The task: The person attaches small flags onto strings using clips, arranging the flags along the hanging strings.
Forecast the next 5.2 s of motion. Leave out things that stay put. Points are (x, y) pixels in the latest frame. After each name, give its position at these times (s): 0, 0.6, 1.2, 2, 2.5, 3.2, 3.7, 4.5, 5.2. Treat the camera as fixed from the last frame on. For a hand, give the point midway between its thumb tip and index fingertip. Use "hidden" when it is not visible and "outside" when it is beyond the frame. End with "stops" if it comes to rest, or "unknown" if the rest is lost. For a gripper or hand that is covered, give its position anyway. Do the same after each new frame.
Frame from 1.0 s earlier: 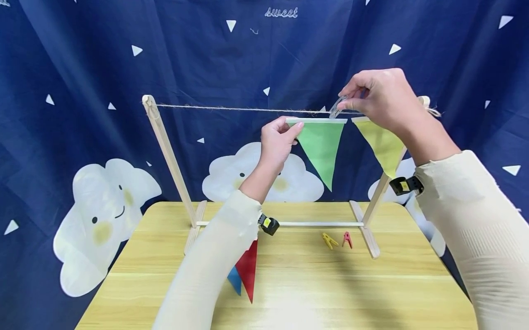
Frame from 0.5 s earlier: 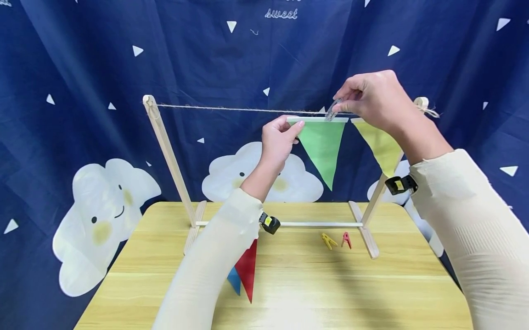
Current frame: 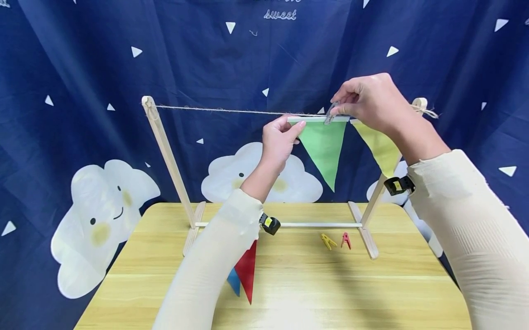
left hand: (303, 121) (303, 122) (303, 122) (299, 128) (290, 134) (280, 150) (269, 164) (259, 191) (248, 209)
right hand: (332, 107) (331, 110) (329, 108) (338, 106) (347, 117) (356, 148) (343, 179) (330, 209) (327, 225)

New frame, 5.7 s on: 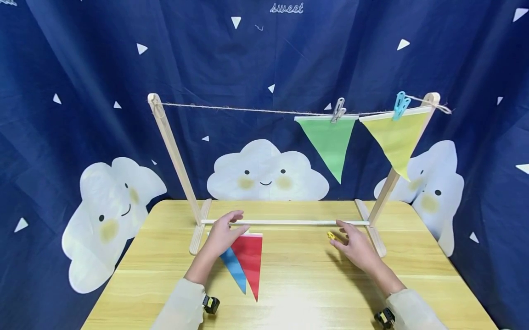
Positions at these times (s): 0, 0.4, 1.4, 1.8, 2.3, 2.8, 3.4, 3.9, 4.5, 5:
left hand: (244, 220) (239, 228) (237, 237) (236, 237) (236, 237) (237, 238) (237, 236) (238, 234) (237, 232) (235, 228)
right hand: (334, 232) (333, 237) (333, 244) (333, 244) (333, 245) (334, 246) (333, 246) (333, 246) (332, 247) (332, 243)

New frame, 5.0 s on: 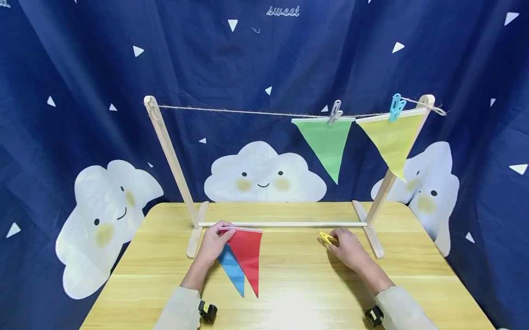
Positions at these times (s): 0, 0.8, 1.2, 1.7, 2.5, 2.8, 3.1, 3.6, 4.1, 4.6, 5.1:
red triangular flag: (246, 252) (249, 242) (252, 234) (257, 226) (260, 209) (261, 205) (262, 199) (262, 190) (260, 182) (261, 173) (264, 161)
yellow clothespin: (327, 238) (323, 219) (321, 211) (316, 201) (308, 182) (306, 177) (304, 169) (301, 156) (300, 146) (295, 136) (290, 120)
left hand: (233, 230) (233, 222) (236, 217) (240, 208) (242, 193) (243, 188) (244, 182) (244, 174) (239, 164) (239, 153) (242, 143)
right hand: (330, 244) (324, 224) (322, 214) (318, 204) (311, 183) (309, 178) (307, 170) (305, 157) (303, 145) (298, 135) (292, 120)

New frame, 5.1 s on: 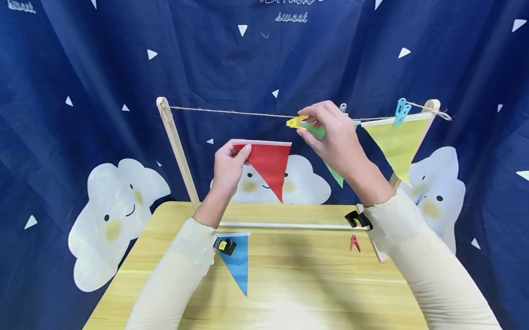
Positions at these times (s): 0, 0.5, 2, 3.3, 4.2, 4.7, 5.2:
red triangular flag: (270, 162) (272, 154) (276, 145) (277, 147) (279, 146) stops
yellow clothespin: (297, 122) (298, 113) (287, 108) (283, 117) stops
left hand: (249, 143) (249, 134) (254, 122) (255, 124) (256, 124) (257, 130) (256, 138)
right hand: (298, 122) (298, 112) (288, 102) (282, 114) (288, 108) (300, 118) (311, 135)

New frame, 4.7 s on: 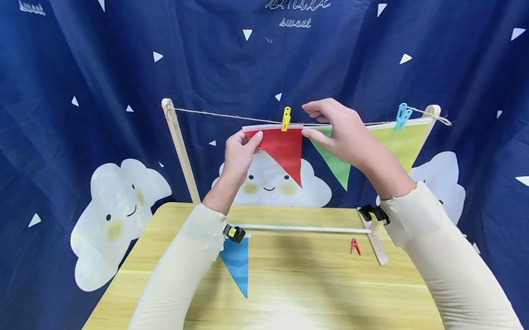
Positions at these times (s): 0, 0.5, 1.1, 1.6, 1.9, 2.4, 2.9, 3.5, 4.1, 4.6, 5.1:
left hand: (260, 132) (259, 140) (260, 157) (259, 177) (258, 189) (251, 207) (244, 220) (232, 229) (223, 232) (220, 235) (220, 238)
right hand: (303, 121) (314, 138) (319, 162) (327, 187) (335, 201) (340, 220) (345, 231) (353, 241) (353, 251) stops

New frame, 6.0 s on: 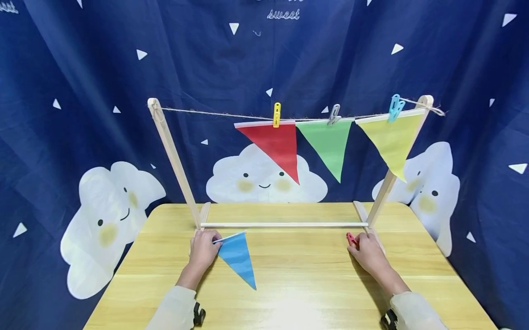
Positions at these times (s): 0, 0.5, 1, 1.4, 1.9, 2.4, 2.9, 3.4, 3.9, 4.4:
blue triangular flag: (237, 255) (242, 252) (243, 249) (241, 247) (239, 245) (239, 240) (236, 233) (234, 225) (231, 216) (225, 207)
red clothespin: (351, 239) (351, 240) (346, 237) (340, 232) (330, 223) (321, 217) (310, 211) (301, 202) (292, 189) (281, 183)
left hand: (220, 242) (224, 239) (225, 236) (225, 232) (223, 228) (224, 225) (221, 219) (218, 211) (214, 204) (207, 194)
right hand: (353, 248) (353, 248) (348, 243) (342, 235) (330, 227) (322, 220) (311, 213) (302, 204) (293, 191) (283, 183)

